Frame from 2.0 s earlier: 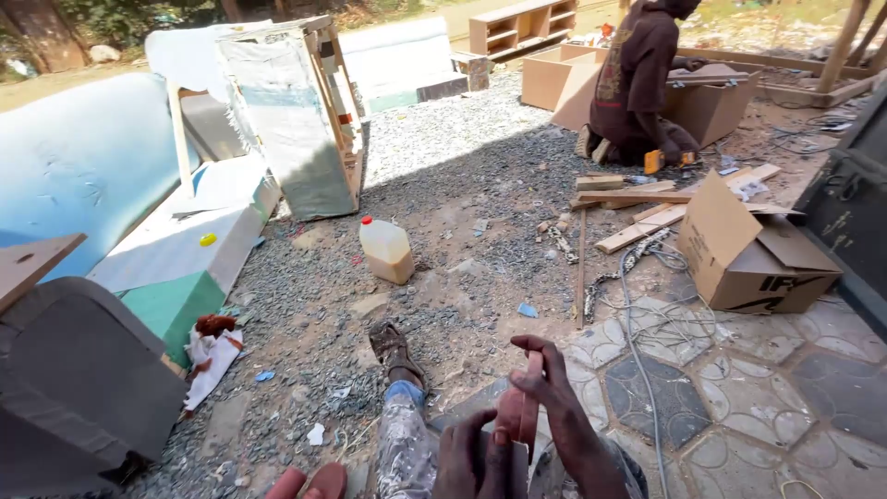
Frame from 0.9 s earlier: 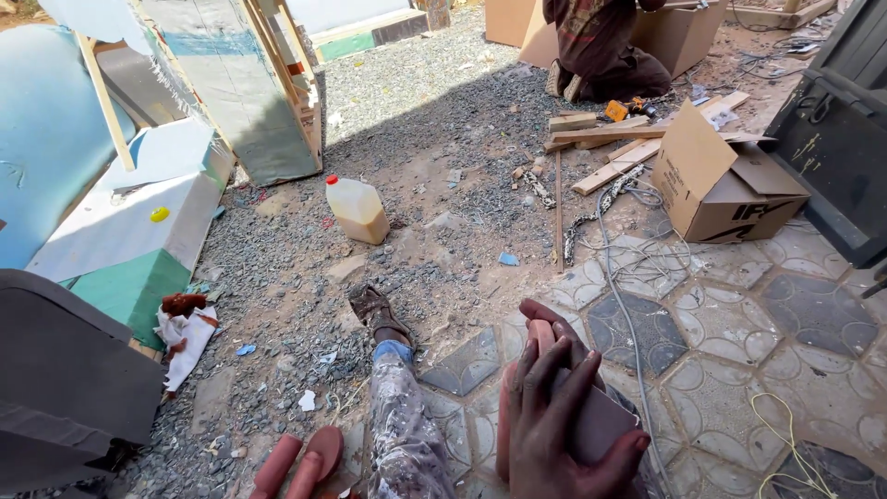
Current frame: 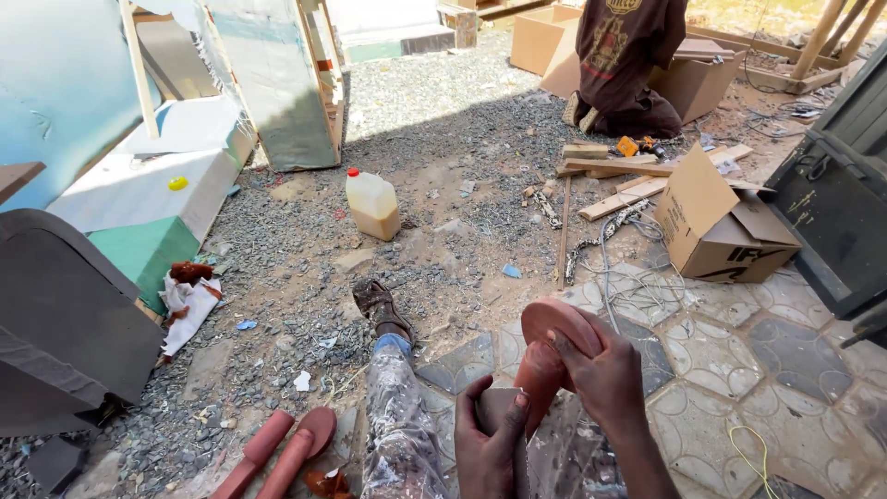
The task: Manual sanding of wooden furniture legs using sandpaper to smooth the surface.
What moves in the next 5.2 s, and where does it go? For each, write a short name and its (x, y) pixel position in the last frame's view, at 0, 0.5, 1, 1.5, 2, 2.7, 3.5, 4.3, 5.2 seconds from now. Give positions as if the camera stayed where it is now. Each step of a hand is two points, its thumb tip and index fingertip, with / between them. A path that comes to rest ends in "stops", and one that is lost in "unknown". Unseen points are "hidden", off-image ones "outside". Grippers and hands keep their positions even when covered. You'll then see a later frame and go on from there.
red wooden furniture leg with round discs: (539, 377) (483, 407) (467, 387) (515, 438) (522, 436) (538, 445) (500, 445) (511, 432) (519, 419)
dark piece of sandpaper: (502, 419) (438, 440) outside (200, 495) (273, 461) (276, 484) hidden (262, 450) (296, 424)
left hand: (524, 404)/(495, 380) (414, 372)/(440, 375) (278, 456)/(330, 436) outside/(158, 489) (349, 487)/(349, 440) (340, 463)/(344, 453) (306, 461)/(269, 421) (336, 463)/(321, 413) (364, 438)/(351, 399)
right hand: (552, 344)/(570, 313) (506, 378)/(491, 364) (487, 338)/(468, 362) (318, 432)/(357, 402) (356, 416)/(373, 433) (331, 451)/(357, 428) (328, 440)/(360, 415) (347, 410)/(354, 409) (366, 441)/(375, 374)

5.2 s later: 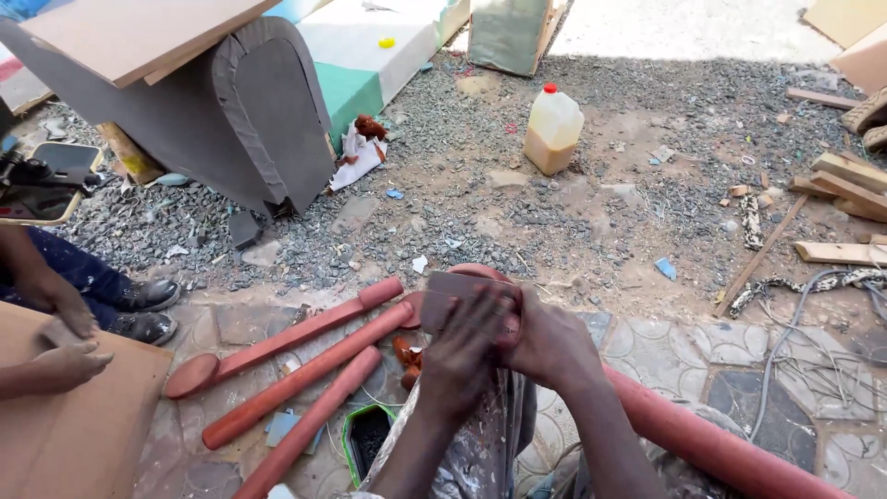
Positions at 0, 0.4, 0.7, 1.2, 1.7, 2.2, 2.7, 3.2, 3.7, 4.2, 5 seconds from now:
red wooden furniture leg with round discs: (657, 420) (669, 427) (663, 428) (662, 452) (680, 465) (673, 460) (692, 471) (681, 461) (675, 461) (689, 466) (667, 450)
dark piece of sandpaper: (452, 299) (434, 294) (422, 315) (408, 321) (441, 280) (490, 312) (478, 303) (431, 303) (478, 329) (433, 313) (483, 341)
left hand: (500, 344)/(508, 305) (478, 308)/(475, 277) (425, 293)/(434, 300) (427, 276)/(434, 278) (469, 314)/(475, 279) (509, 357)/(515, 328) (517, 342)/(519, 301) (456, 291)/(444, 275) (512, 321)/(494, 303) (455, 294)/(438, 284) (517, 341)/(508, 325)
right hand: (492, 349)/(523, 298) (490, 348)/(519, 310) (479, 353)/(511, 314) (506, 394)/(533, 378) (517, 402)/(519, 387) (507, 383)/(518, 389) (504, 388)/(516, 373) (512, 396)/(514, 377) (507, 382)/(514, 375) (503, 393)/(515, 374) (513, 382)/(518, 381)

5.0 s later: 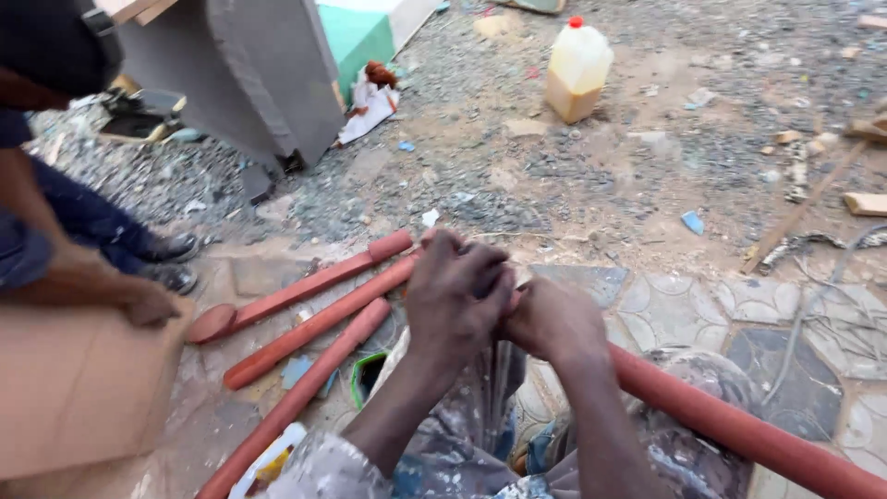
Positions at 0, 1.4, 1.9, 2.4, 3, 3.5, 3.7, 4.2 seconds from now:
red wooden furniture leg with round discs: (663, 391) (688, 412) (684, 400) (689, 390) (685, 378) (685, 379) (684, 380) (687, 392)
dark piece of sandpaper: (478, 274) (473, 262) (433, 233) (447, 207) (464, 197) (451, 178) (443, 182) (448, 216)
left hand: (514, 276)/(505, 259) (503, 251)/(494, 242) (467, 223)/(465, 221) (483, 238)/(490, 213) (499, 206)/(501, 195) (485, 189)/(484, 180) (467, 198)/(477, 185) (476, 207)/(477, 210)
right hand: (511, 320)/(517, 320) (499, 326)/(510, 326) (501, 325)/(518, 307) (505, 324)/(528, 310) (518, 316)/(533, 312) (515, 311)/(529, 308) (500, 319)/(524, 304) (496, 318)/(520, 299)

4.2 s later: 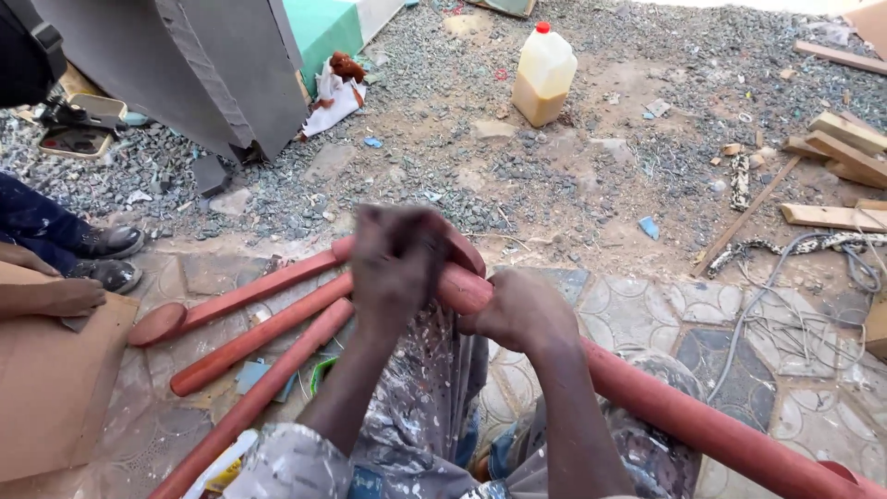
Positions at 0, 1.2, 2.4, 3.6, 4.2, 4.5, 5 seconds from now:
red wooden furniture leg with round discs: (651, 402) (649, 358) (560, 350) (585, 386) (581, 415) (587, 425) (606, 409)
dark piece of sandpaper: (406, 233) (363, 297) (376, 282) (382, 296) (358, 349) (377, 367) (373, 298)
left hand: (435, 223)/(437, 226) (360, 256)/(358, 245) (390, 233)/(388, 229) (389, 249)/(367, 242) (390, 343)/(382, 341) (397, 351)/(389, 344) (399, 272)/(391, 271)
right hand: (461, 333)/(486, 311) (527, 314)/(541, 277) (499, 336)/(498, 312) (487, 341)/(479, 301) (471, 339)/(468, 299) (477, 346)/(470, 312) (466, 317)/(482, 307)

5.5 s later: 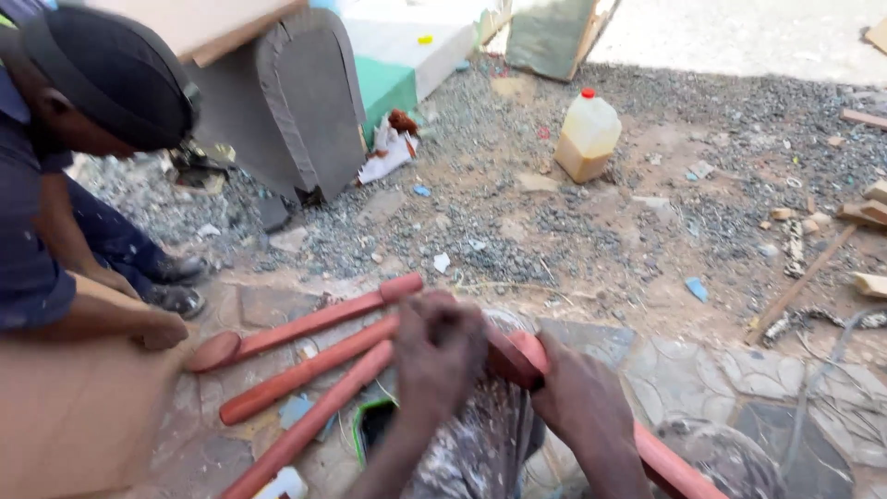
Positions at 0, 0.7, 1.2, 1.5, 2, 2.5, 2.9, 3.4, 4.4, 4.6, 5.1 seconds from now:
red wooden furniture leg with round discs: (663, 462) (693, 492) outside outside outside outside outside outside outside outside outside
dark piece of sandpaper: (446, 330) (491, 351) (513, 359) (508, 360) (492, 340) (510, 359) (495, 350) (483, 339) (495, 370) (419, 375) (453, 419)
left hand: (479, 315)/(465, 317) (522, 343)/(518, 334) (535, 356)/(533, 339) (532, 355)/(524, 340) (520, 329)/(515, 333) (532, 343)/(525, 344) (516, 330)/(502, 339) (513, 332)/(505, 335) (534, 361)/(520, 357) (443, 327)/(430, 327) (476, 416)/(467, 401)
right hand: (537, 382)/(545, 342) (524, 373)/(551, 372) (530, 370)/(544, 367) (531, 375)/(542, 362) (529, 376)/(536, 366) (533, 373)/(537, 367) (527, 384)/(534, 371) (528, 373)/(534, 368) (531, 379)/(539, 364) (526, 397)/(524, 367) (524, 389)/(522, 373)

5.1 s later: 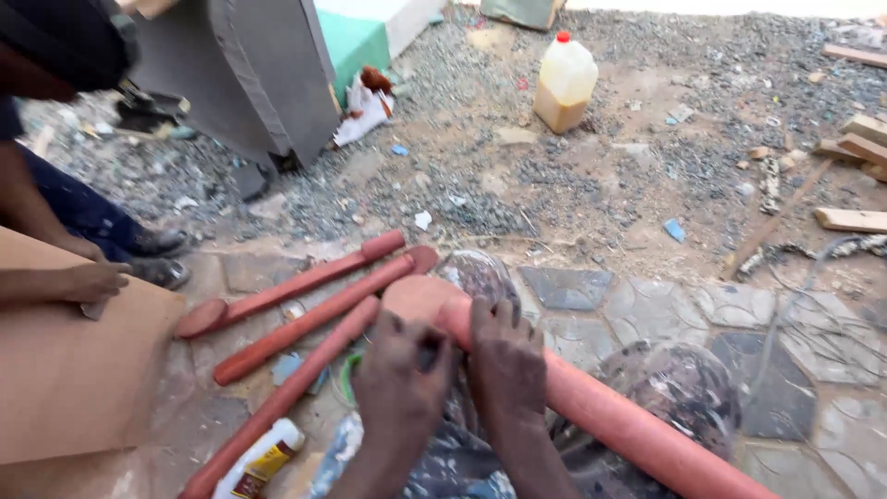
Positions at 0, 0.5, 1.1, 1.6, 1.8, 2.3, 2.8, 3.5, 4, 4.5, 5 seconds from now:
red wooden furniture leg with round discs: (624, 428) (619, 412) (621, 418) (594, 411) (577, 399) (552, 368) (577, 392) (573, 392) (591, 403) (604, 418) (613, 424)
dark piece of sandpaper: (427, 355) (427, 342) (425, 350) (365, 357) (380, 369) (398, 366) (406, 328) (427, 297) (445, 311) (440, 330) (461, 366)
left hand: (449, 350)/(440, 337) (451, 337)/(446, 329) (460, 345)/(451, 335) (369, 315)/(371, 311) (397, 339)/(392, 329) (411, 356)/(407, 349) (408, 318)/(401, 270) (400, 334)/(406, 310) (445, 337)/(458, 296) (436, 359)/(452, 320) (466, 399)/(472, 343)
right hand: (498, 326)/(495, 311) (505, 332)/(506, 293) (498, 339)/(505, 291) (446, 390)/(479, 316) (411, 338)/(460, 282) (457, 313)/(469, 279) (476, 383)/(514, 334) (444, 331)/(476, 315) (465, 371)/(503, 322) (470, 376)/(498, 328) (479, 372)/(514, 348)

